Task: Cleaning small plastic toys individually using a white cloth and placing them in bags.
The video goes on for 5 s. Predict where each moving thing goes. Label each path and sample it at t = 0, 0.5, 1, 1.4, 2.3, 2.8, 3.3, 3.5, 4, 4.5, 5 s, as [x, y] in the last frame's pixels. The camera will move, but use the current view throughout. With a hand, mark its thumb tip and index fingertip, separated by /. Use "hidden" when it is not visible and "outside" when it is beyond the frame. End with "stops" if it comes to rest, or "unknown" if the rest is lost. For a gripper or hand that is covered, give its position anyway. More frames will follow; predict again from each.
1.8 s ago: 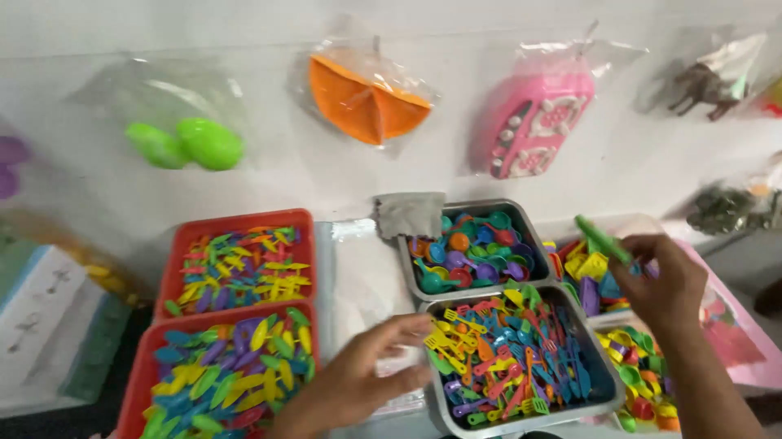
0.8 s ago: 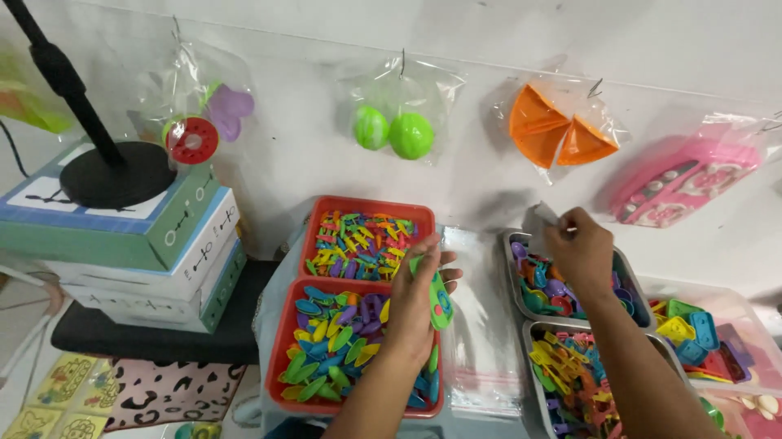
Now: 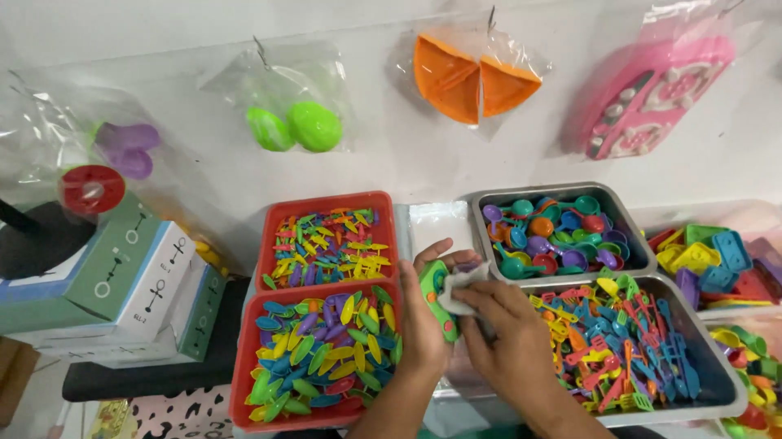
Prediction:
green toy stove: [437, 296] [432, 279] [444, 322] [451, 314] [410, 285] [409, 294] [423, 288] [436, 282] [445, 302] [427, 308] [396, 288]
white cloth: [464, 291] [456, 298] [455, 298] [467, 296] [428, 325] [439, 314] [441, 305] [443, 298] [458, 300] [455, 317] [423, 323]
left hand: [398, 262]/[449, 239] [393, 263]/[454, 232] [428, 273]/[462, 254] [443, 280]/[465, 252] [380, 267]/[423, 232] [361, 262]/[427, 229] [384, 257]/[454, 235] [399, 269]/[467, 247] [474, 296]/[473, 249] [406, 273]/[427, 229] [346, 272]/[378, 247]
right hand: [466, 322]/[455, 295] [458, 337]/[445, 308] [461, 323]/[454, 298] [474, 317]/[468, 291] [441, 354]/[431, 330] [455, 335]/[445, 312] [445, 343]/[434, 321] [451, 333]/[441, 312] [474, 301]/[471, 279] [466, 321]/[461, 302] [440, 346]/[436, 336]

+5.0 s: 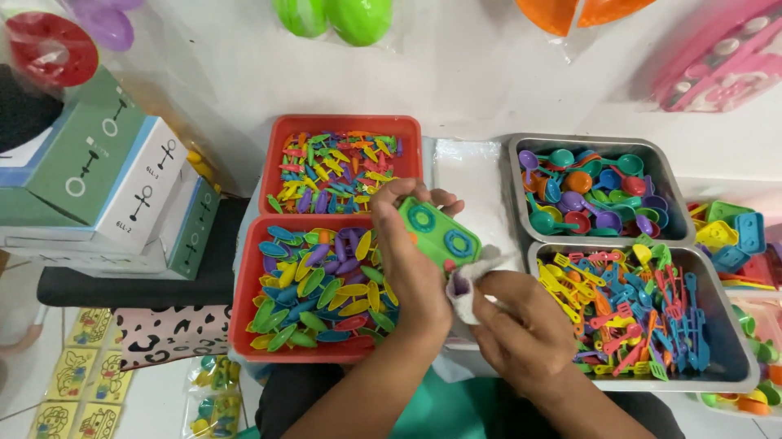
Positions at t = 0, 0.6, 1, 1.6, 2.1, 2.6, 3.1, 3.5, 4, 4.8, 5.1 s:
green toy stove: [439, 237] [507, 280] [489, 283] [501, 292] [468, 250] [474, 274] [481, 298] [472, 301] [486, 311] [419, 221] [425, 225]
white cloth: [474, 283] [518, 275] [492, 256] [504, 243] [535, 239] [486, 245] [486, 234] [482, 236] [498, 233] [435, 279] [493, 258]
left hand: [380, 209]/[419, 185] [493, 231]/[552, 232] [458, 214]/[514, 189] [478, 209]/[532, 193] [443, 190]/[481, 178] [438, 202]/[499, 178] [447, 205]/[498, 186] [430, 197]/[487, 174] [458, 214]/[508, 193] [348, 192]/[440, 162] [455, 227]/[497, 168]
right hand: [474, 309]/[474, 297] [521, 262]/[526, 239] [501, 296]/[491, 263] [506, 293]/[497, 260] [543, 245]/[540, 222] [493, 310]/[483, 250] [494, 285]/[479, 248] [484, 296]/[468, 243] [488, 294]/[477, 245] [458, 332]/[436, 288] [480, 289]/[479, 232]

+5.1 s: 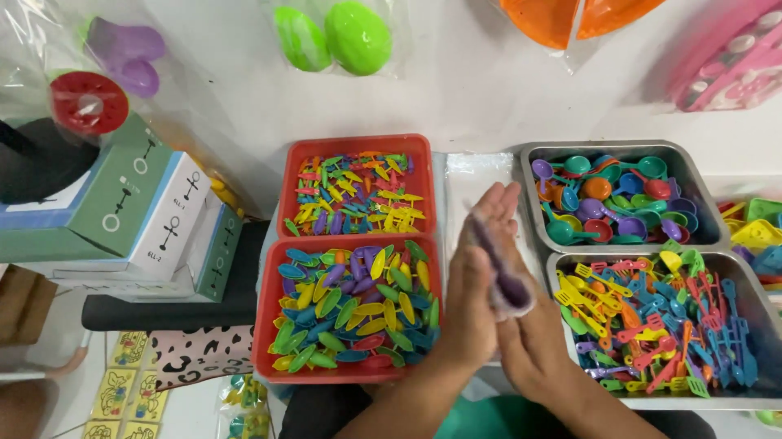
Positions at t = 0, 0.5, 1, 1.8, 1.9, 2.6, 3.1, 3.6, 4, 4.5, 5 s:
green toy stove: [434, 244] [444, 249] [454, 254] [453, 247] [455, 249] [483, 268] [499, 307] [512, 317] [504, 296] [452, 262] [449, 259]
white cloth: [503, 274] [500, 261] [545, 233] [483, 282] [485, 283] [511, 263] [521, 265] [527, 254] [529, 245] [497, 288] [485, 308]
left hand: [459, 248]/[502, 186] [453, 232]/[476, 182] [416, 200]/[457, 181] [418, 214]/[467, 185] [419, 215]/[468, 187] [458, 230]/[511, 202] [475, 238]/[550, 223] [497, 247]/[550, 235] [514, 236]/[521, 198] [404, 211]/[440, 172] [395, 241]/[442, 206]
right hand: [492, 306]/[488, 249] [495, 308]/[477, 310] [547, 272]/[533, 240] [495, 323]/[477, 293] [498, 320]/[481, 294] [510, 309]/[500, 277] [519, 305]/[514, 272] [526, 302]/[517, 267] [533, 296]/[523, 256] [514, 324]/[504, 291] [485, 350]/[477, 319]

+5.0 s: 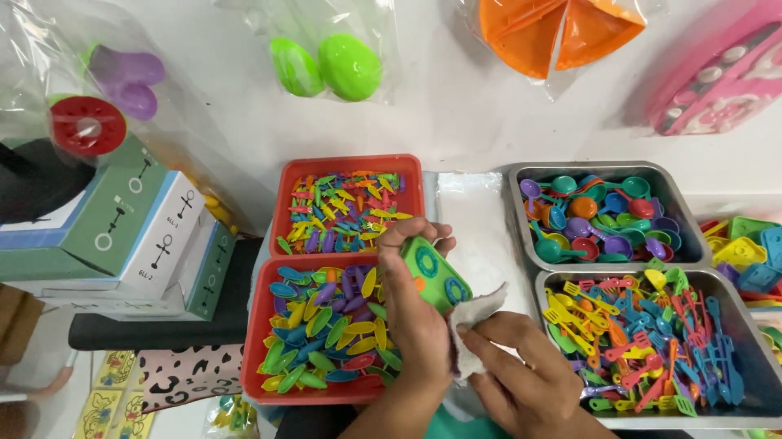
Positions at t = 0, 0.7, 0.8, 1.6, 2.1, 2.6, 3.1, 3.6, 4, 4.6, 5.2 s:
green toy stove: [435, 276] [494, 293] [496, 292] [476, 309] [446, 278] [469, 276] [492, 273] [506, 315] [496, 338] [468, 274] [462, 285]
white cloth: [473, 323] [518, 269] [521, 265] [499, 277] [472, 322] [489, 294] [500, 298] [530, 261] [522, 262] [487, 305] [484, 292]
left hand: [381, 259]/[427, 223] [523, 277]/[516, 228] [523, 277]/[515, 224] [471, 239]/[492, 224] [410, 223]/[456, 214] [434, 252]/[522, 230] [461, 250]/[530, 240] [467, 259]/[527, 234] [471, 263]/[499, 258] [422, 236]/[491, 210] [427, 230]/[487, 217]
right hand: [473, 365]/[464, 334] [525, 299]/[515, 271] [524, 302]/[516, 272] [510, 321]/[498, 269] [484, 356]/[468, 319] [502, 330]/[485, 297] [504, 316]/[497, 292] [529, 307]/[515, 278] [522, 312]/[500, 283] [503, 320]/[486, 293] [501, 323]/[483, 289]

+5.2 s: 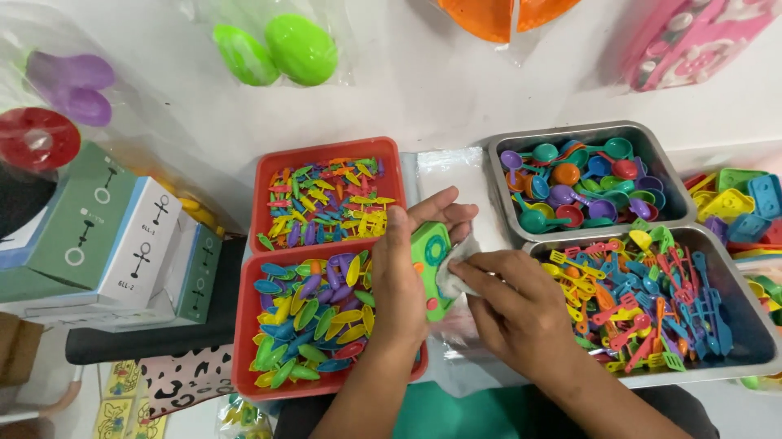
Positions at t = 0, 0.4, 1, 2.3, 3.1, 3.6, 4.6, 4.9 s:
green toy stove: [431, 265] [418, 260] [453, 266] [453, 247] [499, 224] [498, 263] [484, 242] [504, 267]
white cloth: [457, 270] [454, 302] [478, 257] [482, 248] [514, 250] [526, 229] [564, 255] [541, 219]
left hand: [389, 212]/[453, 194] [348, 211]/[421, 182] [405, 220]/[469, 196] [419, 214]/[457, 214] [468, 238]/[477, 236] [473, 241]/[491, 242] [462, 232]/[492, 212] [490, 243]/[521, 235]
right hand: [476, 298]/[454, 266] [465, 326]/[454, 296] [507, 265]/[499, 235] [504, 285]/[492, 246] [510, 291]/[490, 258] [526, 281]/[504, 243] [580, 248]/[580, 234] [538, 261]/[538, 232]

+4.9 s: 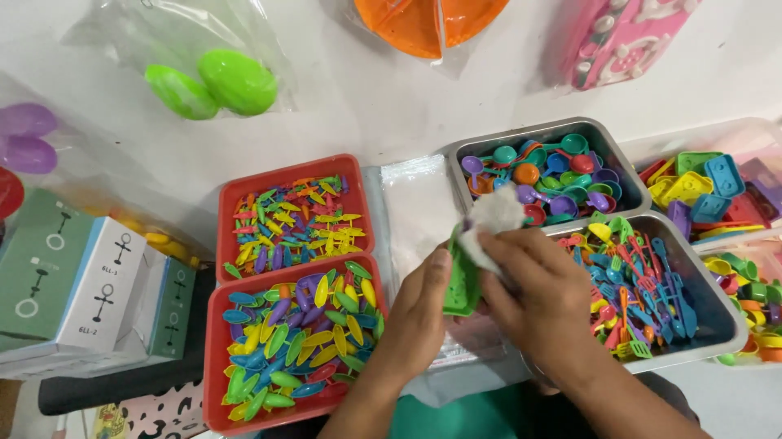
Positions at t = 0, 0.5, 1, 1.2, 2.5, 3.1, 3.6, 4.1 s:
green toy stove: [459, 276] [459, 275] [445, 256] [450, 257] [464, 253] [441, 250] [435, 251] [444, 252]
white cloth: [491, 224] [479, 230] [469, 242] [474, 238] [493, 230] [462, 243] [452, 262] [457, 259]
left hand: [439, 255]/[476, 241] [438, 251]/[472, 253] [422, 245]/[451, 253] [426, 245]/[459, 262] [448, 247]/[477, 223] [415, 242]/[454, 247] [410, 248]/[445, 259] [424, 251]/[456, 257]
right hand: [493, 266]/[488, 238] [487, 264]/[471, 237] [477, 275]/[461, 246] [481, 271]/[464, 242] [495, 264]/[482, 235] [472, 277]/[459, 248] [466, 291]/[453, 261] [466, 294]/[452, 262]

